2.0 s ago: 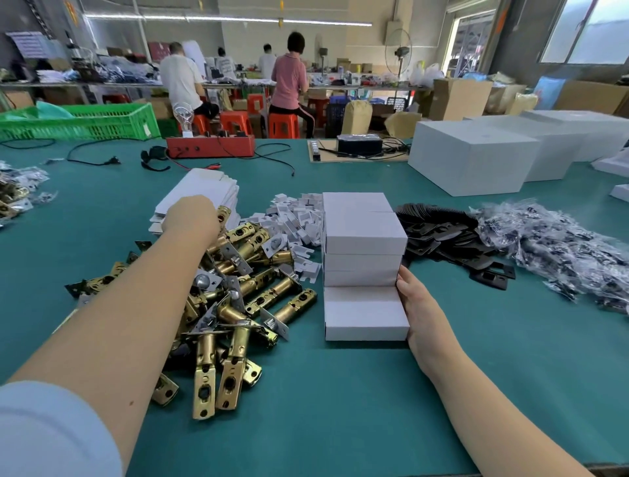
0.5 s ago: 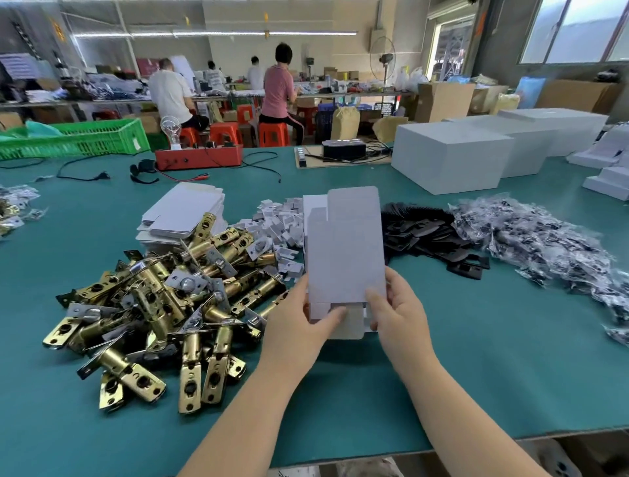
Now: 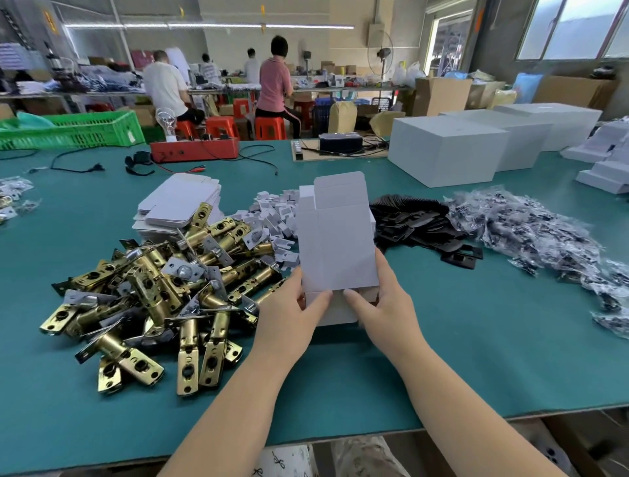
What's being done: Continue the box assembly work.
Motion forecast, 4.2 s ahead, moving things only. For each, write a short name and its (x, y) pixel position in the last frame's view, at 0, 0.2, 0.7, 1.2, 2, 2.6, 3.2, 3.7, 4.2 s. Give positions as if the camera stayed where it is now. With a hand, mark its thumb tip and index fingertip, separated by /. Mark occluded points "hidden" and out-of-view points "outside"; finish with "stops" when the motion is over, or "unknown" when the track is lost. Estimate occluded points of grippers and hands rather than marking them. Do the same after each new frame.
small white cardboard box: (338, 244) (339, 245) (323, 246) (347, 266) (343, 308) (344, 284) (352, 270) (341, 289) (350, 315)
left hand: (329, 289)/(324, 266) (334, 293)/(331, 271) (328, 275)/(332, 287) (335, 290)/(346, 300) (323, 275)/(337, 298) (312, 272)/(332, 289) (329, 276)/(351, 282) (328, 297)/(319, 244) (336, 301)/(340, 261)
right hand: (346, 288)/(366, 238) (362, 294)/(366, 239) (342, 297)/(358, 238) (369, 260)/(372, 301) (368, 266)/(385, 300) (373, 267)/(377, 294) (370, 265)/(364, 262) (357, 290)/(366, 242) (357, 288)/(350, 261)

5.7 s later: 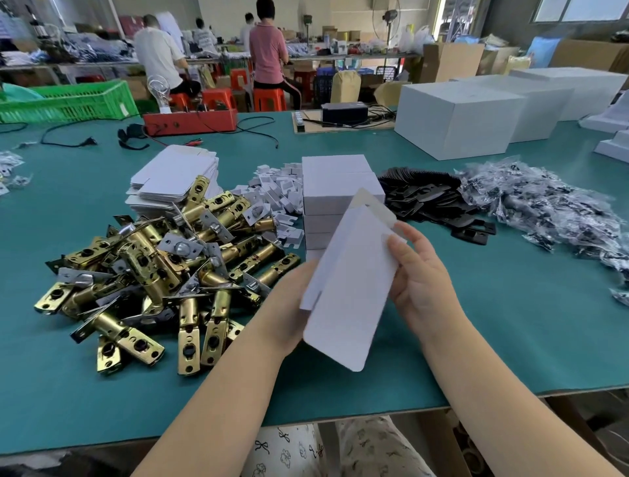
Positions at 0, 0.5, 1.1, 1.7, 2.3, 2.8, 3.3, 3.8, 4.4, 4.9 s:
small white cardboard box: (352, 280) (367, 322) (345, 324) (369, 243) (335, 244) (344, 244) (348, 242) (354, 247) (350, 249) (352, 289)
left hand: (335, 267)/(364, 281) (343, 266)/(349, 260) (340, 252)/(344, 234) (358, 273)/(347, 246) (309, 240)/(311, 240) (336, 257)/(334, 258) (340, 257)/(346, 263) (348, 269)/(345, 261) (358, 268)/(354, 265) (328, 254)/(344, 257)
right hand: (385, 236)/(388, 226) (366, 251)/(369, 257) (361, 257)/(364, 236) (435, 235)/(442, 255) (401, 240)/(406, 211) (419, 221)/(396, 208) (413, 231)/(395, 225) (419, 225)/(401, 214) (401, 235)/(391, 216) (367, 273)/(372, 292)

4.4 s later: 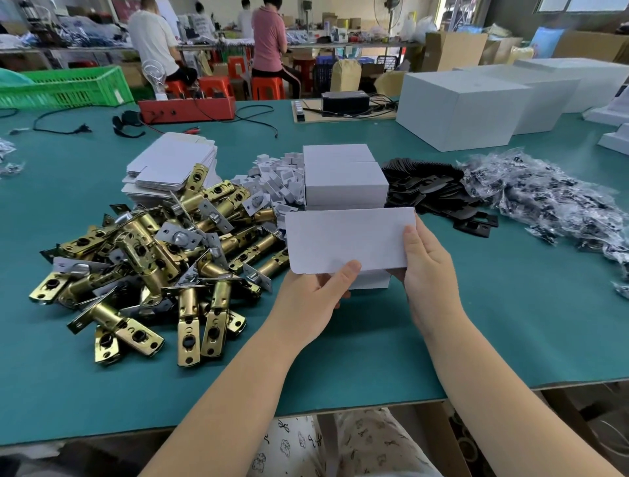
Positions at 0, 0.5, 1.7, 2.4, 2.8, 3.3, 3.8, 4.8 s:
small white cardboard box: (352, 240) (354, 280) (336, 279) (347, 273) (346, 275) (347, 277) (341, 274) (348, 282)
brass door latch: (270, 267) (270, 267) (270, 267) (270, 267) (270, 267) (270, 267) (282, 254) (350, 191)
left hand: (361, 259)/(357, 256) (331, 243)/(348, 247) (295, 236)/(312, 206) (309, 244)/(321, 213) (315, 245)/(317, 208) (328, 244)/(329, 242) (281, 253)/(272, 254) (366, 188)/(354, 160)
right hand: (404, 226)/(394, 207) (369, 265)/(374, 284) (384, 249)/(383, 247) (380, 257)/(369, 218) (378, 250)/(366, 217) (344, 258)/(355, 237) (352, 257)/(357, 232) (344, 258)/(359, 230)

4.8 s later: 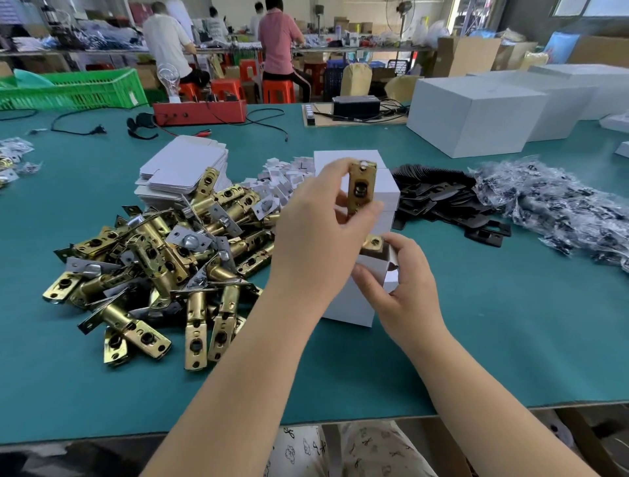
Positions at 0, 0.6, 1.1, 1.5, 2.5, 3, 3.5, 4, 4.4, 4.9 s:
small white cardboard box: (356, 290) (363, 286) (348, 280) (352, 279) (350, 270) (350, 266) (352, 270) (354, 276) (353, 280) (352, 281)
brass door latch: (362, 202) (351, 240) (337, 255) (337, 255) (333, 255) (334, 250) stops
small white plastic insert: hidden hidden hidden hidden hidden hidden (386, 159) (399, 203) (354, 241) hidden
left hand: (376, 196)/(365, 167) (360, 238)/(348, 212) (366, 273)/(347, 239) (360, 260)/(344, 241) (351, 258)/(339, 239) (355, 254)/(343, 237) (350, 252)/(340, 238) stops
right hand: (352, 266)/(368, 237) (351, 268)/(365, 235) (387, 255)/(367, 231) (422, 212)/(414, 203) unknown

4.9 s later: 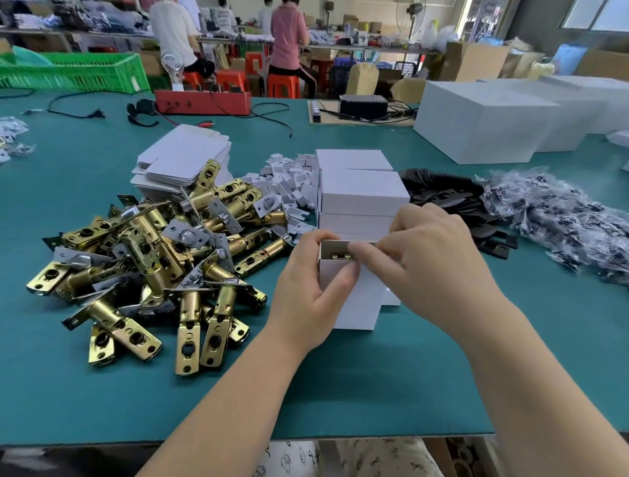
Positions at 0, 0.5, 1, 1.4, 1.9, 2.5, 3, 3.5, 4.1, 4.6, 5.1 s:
black strike plate: (493, 250) (472, 256) (460, 260) (451, 270) (463, 251) (448, 222) (360, 242) hidden hidden hidden hidden
small clear bag of screws: hidden hidden hidden hidden hidden hidden hidden hidden hidden (507, 253) (401, 207)
left hand: (353, 259)/(345, 242) (352, 261)/(344, 243) (349, 263)/(343, 245) (351, 265)/(344, 246) (350, 263)/(345, 245) (351, 261)/(346, 242) (352, 262)/(345, 240) (355, 264)/(346, 243) (357, 280)/(356, 250) (353, 283)/(352, 251) (353, 281)/(350, 250)
right hand: (348, 237)/(368, 267) (467, 239)/(483, 224) (479, 234)/(470, 230) (440, 282)/(442, 265) (457, 231)/(455, 238) (454, 216)/(442, 218) (366, 225)/(354, 235) (354, 258)/(347, 265) (547, 265)/(568, 247) (507, 252)/(512, 249) (409, 207)/(411, 202)

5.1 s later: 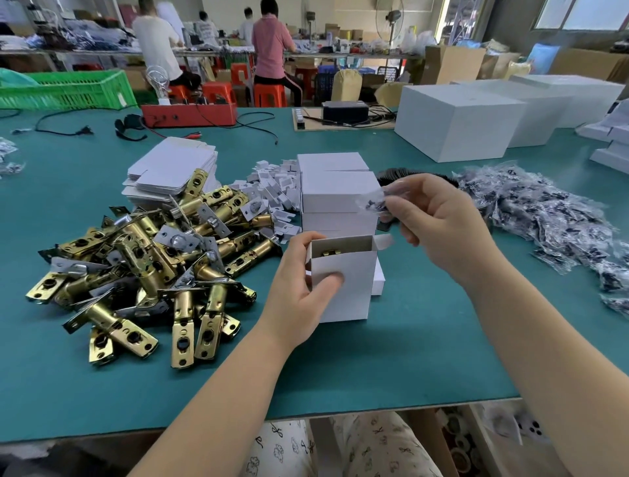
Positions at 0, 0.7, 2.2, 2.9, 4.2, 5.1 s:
small white cardboard box: (344, 279) (347, 288) (340, 283) (338, 281) (321, 261) (351, 253)
left hand: (339, 272)/(335, 243) (348, 272)/(338, 236) (320, 241)/(330, 234) (331, 233)/(338, 227) (314, 256)/(286, 226) (317, 265)/(310, 246)
right hand: (386, 201)/(387, 196) (334, 264)/(346, 268) (367, 253)/(346, 243) (352, 235)/(342, 231) (313, 310)/(349, 234) (370, 260)/(380, 230)

